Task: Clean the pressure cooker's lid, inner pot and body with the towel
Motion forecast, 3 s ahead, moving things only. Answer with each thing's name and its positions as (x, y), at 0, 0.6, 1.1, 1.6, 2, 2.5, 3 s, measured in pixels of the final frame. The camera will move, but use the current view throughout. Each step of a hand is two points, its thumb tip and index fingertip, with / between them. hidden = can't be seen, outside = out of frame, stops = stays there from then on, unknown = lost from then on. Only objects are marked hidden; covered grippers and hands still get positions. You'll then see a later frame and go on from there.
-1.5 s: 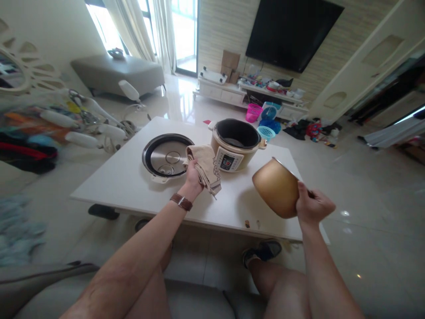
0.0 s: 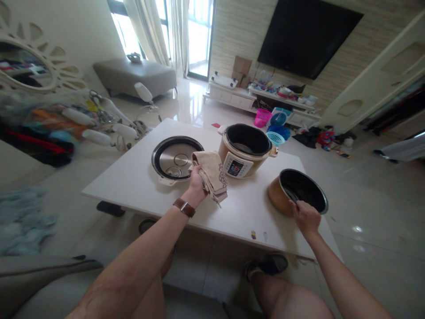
beige patterned towel: (210, 172) (206, 169) (201, 162) (194, 154) (210, 160) (240, 177) (240, 156)
gold inner pot with black lining: (297, 193) (266, 214) stops
pressure cooker body: (245, 151) (245, 151) (243, 150) (238, 171) (231, 195) (231, 195) (233, 186)
right hand: (291, 201)/(297, 209) (250, 164)/(254, 150) (241, 165)/(243, 154) (244, 194)/(245, 187) (246, 182)/(238, 175) (253, 168)/(244, 168) (245, 165)/(244, 163)

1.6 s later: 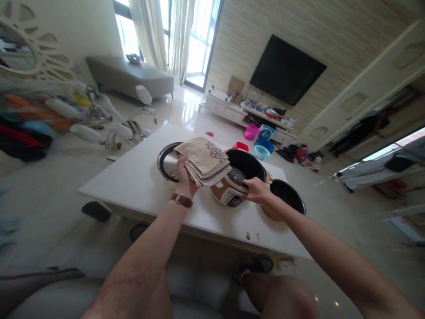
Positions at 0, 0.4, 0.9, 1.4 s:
beige patterned towel: (206, 160) (220, 166) (245, 182) (240, 165)
pressure cooker body: (238, 177) (237, 197) (237, 197) (235, 190)
left hand: (188, 152)/(197, 147) (203, 157)/(212, 152) (219, 165)/(224, 167) (214, 171)/(211, 168)
right hand: (243, 198)/(243, 191) (252, 186)/(242, 181) (257, 175)/(247, 175) (245, 173)/(243, 171)

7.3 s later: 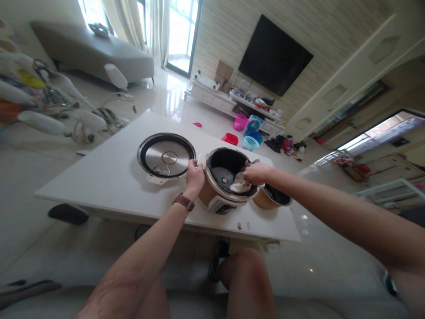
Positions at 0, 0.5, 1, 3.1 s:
beige patterned towel: (240, 181) (235, 166) (236, 164) (209, 162)
left hand: (199, 163)/(200, 163) (199, 163)/(199, 162) (199, 163)/(200, 162) (187, 148)/(201, 148)
right hand: (252, 182)/(247, 185) (238, 174)/(237, 175) (242, 159)/(239, 160) (221, 143)/(223, 142)

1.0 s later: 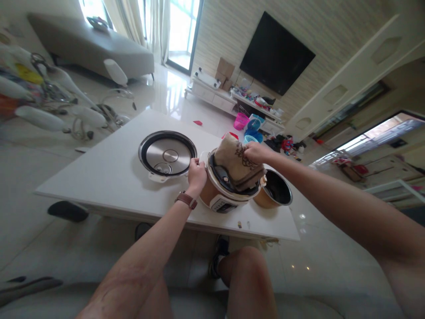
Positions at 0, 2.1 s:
beige patterned towel: (238, 163) (212, 161)
left hand: (201, 162)/(202, 161) (189, 146)/(203, 146)
right hand: (244, 158)/(241, 160) (224, 142)/(226, 140)

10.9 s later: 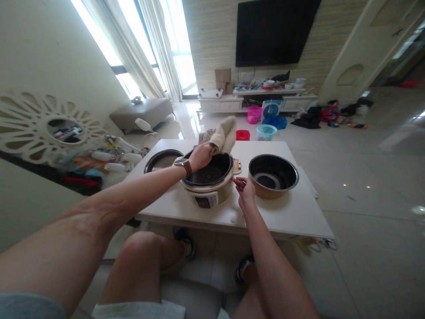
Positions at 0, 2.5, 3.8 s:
beige patterned towel: (221, 137) (146, 192) (174, 204)
left hand: (212, 153)/(218, 147) (150, 192)/(155, 192) (171, 198)/(164, 191)
right hand: (242, 178)/(239, 179) (239, 184)/(236, 183) (236, 185)/(236, 185)

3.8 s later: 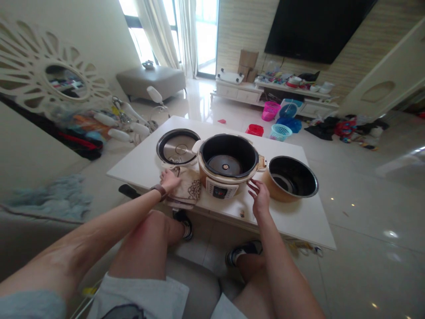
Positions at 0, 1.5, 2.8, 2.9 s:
pressure cooker body: (227, 166) (238, 151) stops
left hand: (182, 180)/(175, 172) (228, 171)/(217, 153) stops
right hand: (257, 182)/(254, 182) (250, 169)/(256, 161) (277, 190)/(275, 189) (278, 190)/(278, 190)

